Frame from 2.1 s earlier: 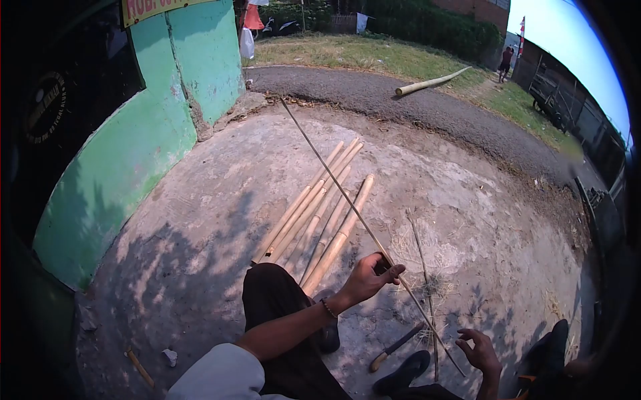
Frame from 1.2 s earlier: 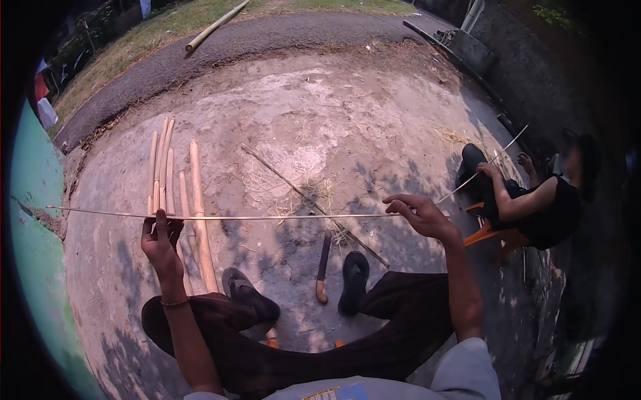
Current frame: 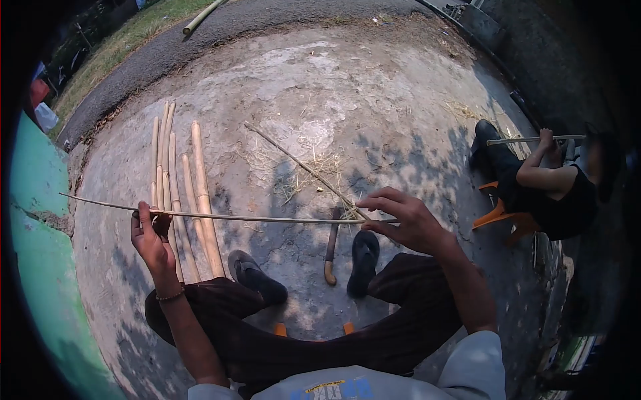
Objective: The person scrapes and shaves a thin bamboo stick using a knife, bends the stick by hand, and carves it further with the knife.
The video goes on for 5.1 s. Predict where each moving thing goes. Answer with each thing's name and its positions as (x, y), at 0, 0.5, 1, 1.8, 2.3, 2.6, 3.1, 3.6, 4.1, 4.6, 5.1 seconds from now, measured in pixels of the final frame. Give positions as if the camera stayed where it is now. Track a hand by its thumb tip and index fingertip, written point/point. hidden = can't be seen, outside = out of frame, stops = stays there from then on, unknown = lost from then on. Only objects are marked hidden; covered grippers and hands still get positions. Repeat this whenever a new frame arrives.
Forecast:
thin bamboo stick: (225, 217) (197, 216) (171, 215) (166, 217) (169, 212) (162, 217) (180, 211) (164, 199) (136, 200) (131, 221) (146, 226)
wooden-handled knife: (330, 247) (330, 247) (330, 247) (330, 247) (330, 247) (330, 247) (338, 239) (255, 170) (241, 186) (227, 190) (243, 228)
left hand: (140, 202)/(147, 206) (144, 205)/(151, 207) (138, 213)/(149, 207) (146, 212)/(155, 212) (144, 208)/(147, 208) (168, 209)/(167, 209) (217, 206)/(202, 203) (223, 208)/(214, 202) (195, 220)/(184, 205) (174, 225)/(177, 230) (189, 222)/(192, 224)
right hand: (366, 224)/(362, 204) (368, 220)/(364, 214) (367, 218)/(365, 213) (368, 218)/(365, 215) (359, 189)/(356, 177) (332, 239)/(339, 231) (325, 253)/(343, 240) (247, 203)/(267, 174) (244, 221)/(258, 178) (240, 223)/(240, 193) (273, 271)/(264, 230)

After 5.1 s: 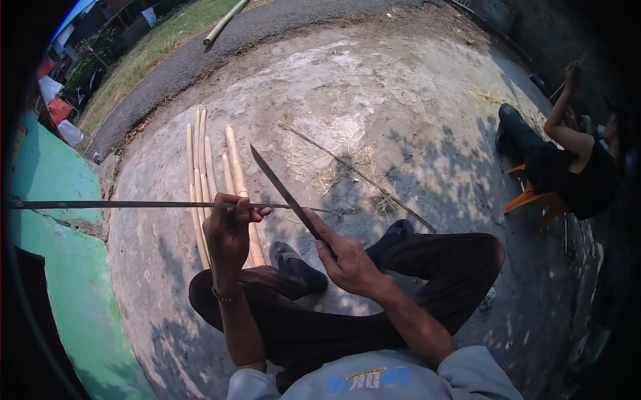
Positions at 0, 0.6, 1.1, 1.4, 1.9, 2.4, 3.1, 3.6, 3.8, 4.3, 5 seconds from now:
thin bamboo stick: (200, 204) (208, 207) (218, 211) (220, 214) (219, 208) (221, 201) (214, 194) (202, 194) (196, 196) (180, 197) (187, 208)
wooden-handled knife: (292, 203) (319, 190) (319, 180) (337, 168) (343, 172) (360, 206) (356, 222) (352, 203) (326, 212) (294, 230) (232, 257)
left hand: (243, 198)/(245, 201) (247, 193)/(249, 197) (256, 198)/(257, 202) (256, 202)/(255, 204) (252, 197)/(253, 201) (253, 192)/(252, 197) (241, 188)/(243, 194) (230, 191)/(230, 196) (228, 191)/(228, 197) (223, 191)/(224, 202) (228, 203)/(225, 212)
right hand: (321, 244)/(312, 205) (332, 238)/(322, 202) (329, 240)/(321, 201) (336, 233)/(335, 187) (335, 234)/(333, 192) (354, 236)/(352, 222) (353, 242)/(354, 234) (337, 234)/(341, 217) (325, 242)/(326, 225) (313, 249)/(316, 231) (306, 254)/(298, 230)

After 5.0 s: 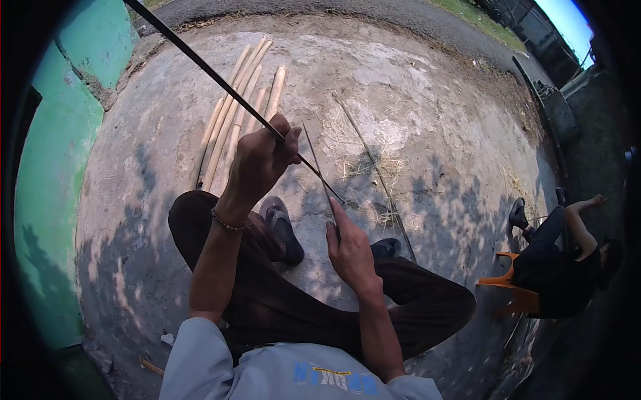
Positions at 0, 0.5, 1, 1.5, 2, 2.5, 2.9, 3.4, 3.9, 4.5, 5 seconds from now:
thin bamboo stick: (250, 109) (248, 104) (255, 102) (259, 103) (262, 108) (269, 105) (267, 103) (264, 111) (268, 105) (268, 126) (271, 129)
wooden-handled knife: (324, 188) (331, 194) (334, 189) (334, 198) (336, 192) (339, 189) (342, 188) (344, 190) (346, 198) (353, 191) (348, 184)
left hand: (300, 131)/(289, 138) (303, 131)/(295, 138) (321, 142)/(309, 146) (312, 141)/(300, 142) (323, 148)/(311, 147) (334, 150)/(323, 148) (340, 146)/(329, 151) (336, 141)/(325, 148) (335, 140)/(325, 144) (352, 163)/(341, 159) (349, 165)/(339, 161)
right hand: (330, 223)/(336, 197) (337, 227)/(342, 199) (343, 235)/(347, 206) (340, 231)/(343, 203) (342, 228)/(345, 200) (347, 235)/(350, 207) (348, 239)/(352, 211) (345, 234)/(352, 208) (346, 228)/(351, 208) (356, 230)/(361, 204) (353, 230)/(359, 201)

